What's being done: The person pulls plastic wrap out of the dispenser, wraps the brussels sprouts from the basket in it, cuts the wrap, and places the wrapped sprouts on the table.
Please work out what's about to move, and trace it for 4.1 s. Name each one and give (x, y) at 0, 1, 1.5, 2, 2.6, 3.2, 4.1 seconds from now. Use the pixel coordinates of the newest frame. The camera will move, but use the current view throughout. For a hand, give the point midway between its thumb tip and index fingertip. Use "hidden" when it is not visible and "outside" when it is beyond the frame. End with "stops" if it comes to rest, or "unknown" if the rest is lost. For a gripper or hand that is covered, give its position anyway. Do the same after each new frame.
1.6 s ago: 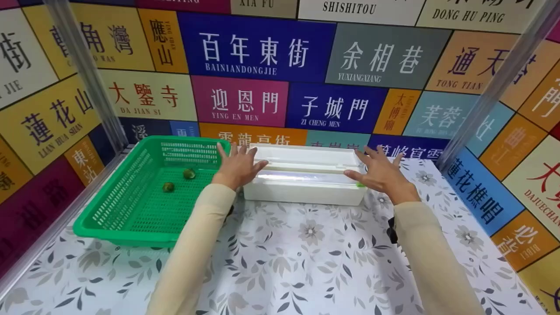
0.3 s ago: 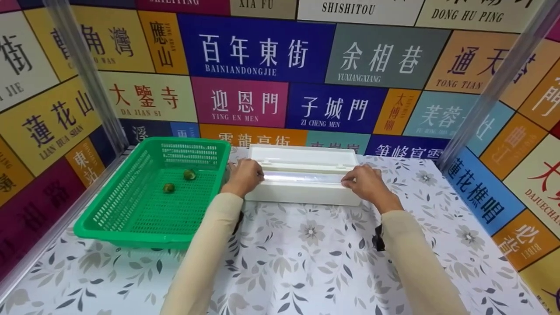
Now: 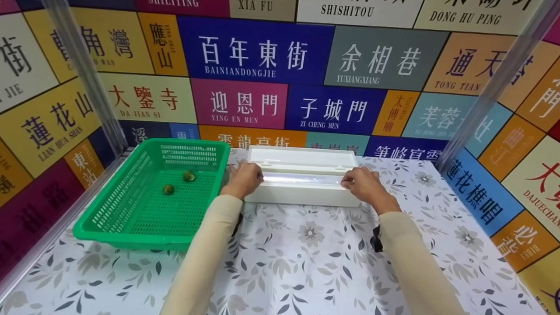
left hand: (267, 175) (271, 172) (269, 172) (276, 174) (274, 171) (275, 162) (274, 165)
right hand: (348, 181) (350, 168) (349, 165) (348, 165) (348, 166) (349, 161) (346, 166)

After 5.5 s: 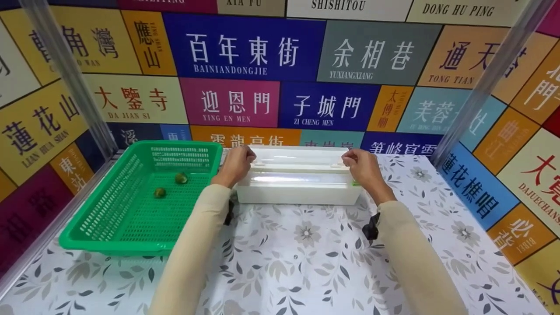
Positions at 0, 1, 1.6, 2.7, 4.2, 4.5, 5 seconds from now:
clear plastic wrap: (299, 168) (303, 153) (305, 143) (310, 132) (303, 218) (304, 221) (301, 224)
left hand: (260, 153) (261, 131) (259, 115) (258, 100) (261, 247) (260, 253) (259, 253)
right hand: (349, 154) (361, 136) (366, 118) (381, 103) (372, 239) (366, 245) (355, 247)

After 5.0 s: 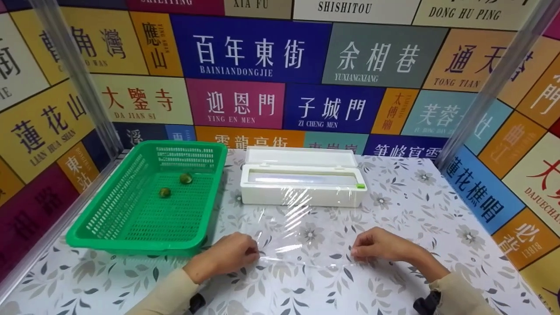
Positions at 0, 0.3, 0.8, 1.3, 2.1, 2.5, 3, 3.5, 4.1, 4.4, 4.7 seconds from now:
left hand: (263, 254) (263, 255) (262, 256) (266, 252) (219, 131) (205, 118) (174, 148) (170, 177) (172, 184) (176, 184) (178, 175)

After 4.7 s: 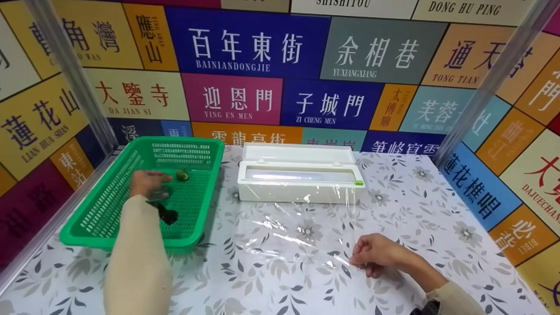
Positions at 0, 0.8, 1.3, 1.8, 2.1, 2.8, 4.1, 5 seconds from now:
brussels sprout: (166, 186) (189, 147) (222, 150) (263, 168) (278, 173) (306, 209) (300, 239) (300, 241)
left hand: (174, 171) (195, 141) (229, 145) (271, 163) (285, 171) (313, 207) (308, 236) (280, 241)

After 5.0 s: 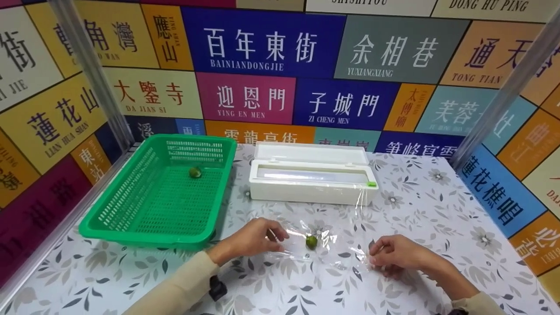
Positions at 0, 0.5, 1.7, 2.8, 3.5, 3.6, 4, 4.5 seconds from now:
clear plastic wrap: (313, 225) (310, 226) (311, 222) (313, 223) (312, 219) (312, 219) (312, 215) (312, 212)
left hand: (290, 241) (269, 249) (265, 233) (287, 226) (317, 235) (316, 236) (315, 235) (313, 229)
right hand: (374, 254) (367, 264) (366, 242) (356, 227) (322, 236) (321, 238) (321, 237) (319, 231)

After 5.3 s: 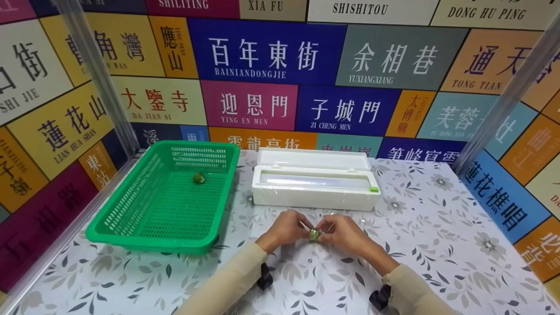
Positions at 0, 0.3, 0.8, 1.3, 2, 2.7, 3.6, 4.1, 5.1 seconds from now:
brussels sprout: (314, 234) (315, 233) (314, 230) (314, 226) (314, 222) (313, 215) stops
left hand: (317, 228) (317, 226) (317, 224) (318, 221) (316, 217) (316, 209) (315, 203) (316, 203) (315, 190)
right hand: (324, 231) (323, 231) (321, 226) (322, 223) (322, 220) (323, 214) (323, 208) (325, 210) (375, 179)

